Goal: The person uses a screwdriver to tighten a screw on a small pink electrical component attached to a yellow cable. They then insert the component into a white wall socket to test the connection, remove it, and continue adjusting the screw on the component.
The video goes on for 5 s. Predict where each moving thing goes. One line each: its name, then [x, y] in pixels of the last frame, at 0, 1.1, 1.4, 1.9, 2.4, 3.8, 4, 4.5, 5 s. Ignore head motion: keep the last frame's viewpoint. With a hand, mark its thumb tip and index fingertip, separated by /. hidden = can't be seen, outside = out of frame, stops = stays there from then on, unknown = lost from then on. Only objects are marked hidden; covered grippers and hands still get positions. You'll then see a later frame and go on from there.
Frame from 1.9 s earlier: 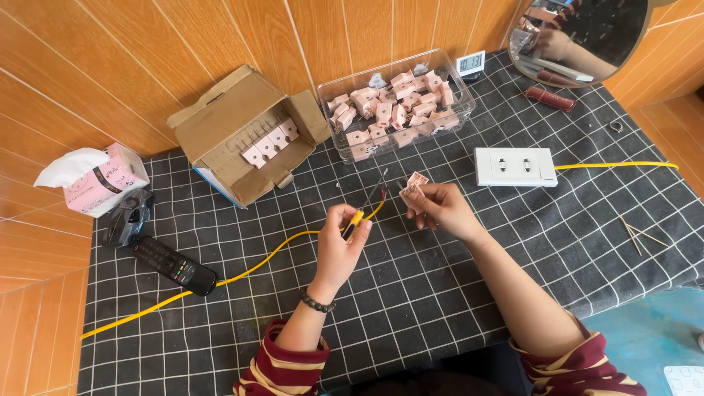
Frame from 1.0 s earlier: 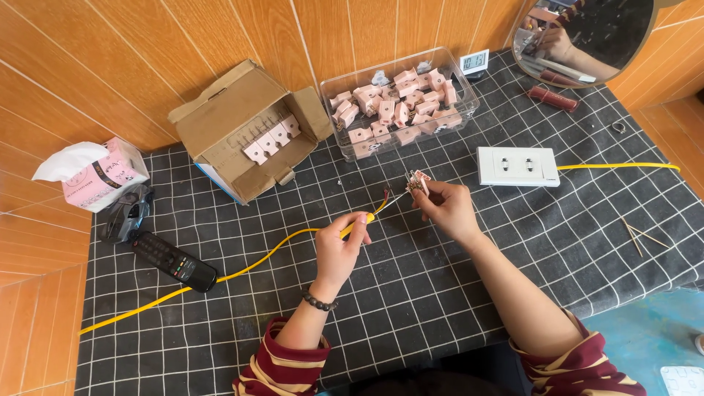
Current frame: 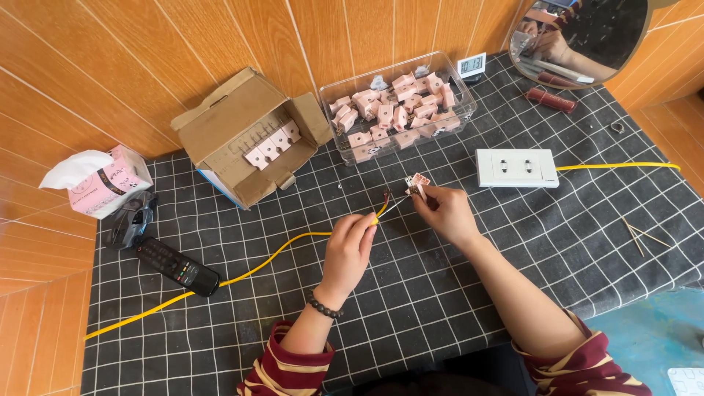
yellow-handled screwdriver: [375, 220] [352, 217] [351, 219] [351, 219] hidden hidden hidden hidden [345, 218]
pink plug body with metal prongs: [418, 185] [393, 214] [416, 187] [413, 190] [405, 210] [392, 218] [390, 221] [390, 221] [387, 213]
left hand: [374, 227]/[375, 213] [363, 231]/[364, 213] [394, 249]/[398, 229] [394, 250]/[394, 225] [395, 239]/[378, 208] [385, 235]/[377, 205] [387, 238]/[381, 207] [389, 240]/[385, 212] [353, 230]/[357, 216]
right hand: [417, 198]/[418, 198] [391, 217]/[387, 214] [411, 185]/[405, 195] [414, 187]/[403, 193] [406, 204]/[395, 213] [397, 202]/[376, 211] [394, 205]/[375, 214] [381, 230]/[376, 220] [389, 224]/[384, 208]

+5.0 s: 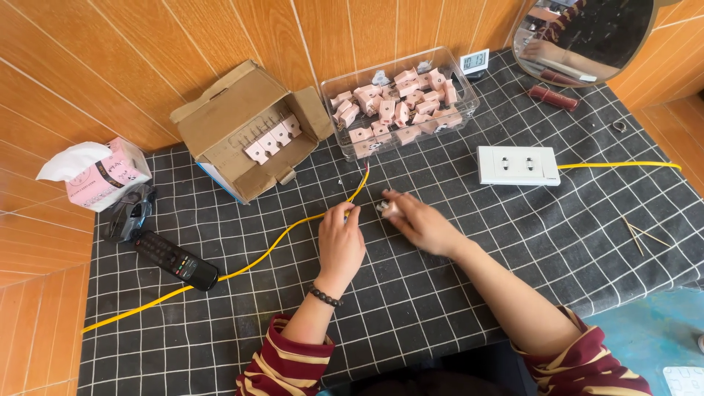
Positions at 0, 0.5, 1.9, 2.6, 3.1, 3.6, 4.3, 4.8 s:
pink plug body with metal prongs: [388, 209] [380, 221] [393, 204] [382, 211] [378, 215] [374, 215] [352, 208] [379, 222]
pink plug cover: [391, 209] [382, 220] [393, 200] [379, 210] [378, 214] [373, 213] [352, 206] [379, 219]
left hand: [354, 226]/[358, 211] [351, 224]/[354, 209] [373, 221]/[374, 215] [381, 223]/[381, 217] [386, 221]/[377, 209] [379, 217]/[372, 207] [356, 207]/[349, 200] [384, 224]/[378, 214]
right hand: [391, 220]/[386, 204] [382, 225]/[375, 213] [386, 207]/[388, 200] [380, 230]/[379, 216] [378, 236]/[374, 218] [378, 237]/[369, 214] [382, 236]/[378, 233] [384, 218]/[380, 223]

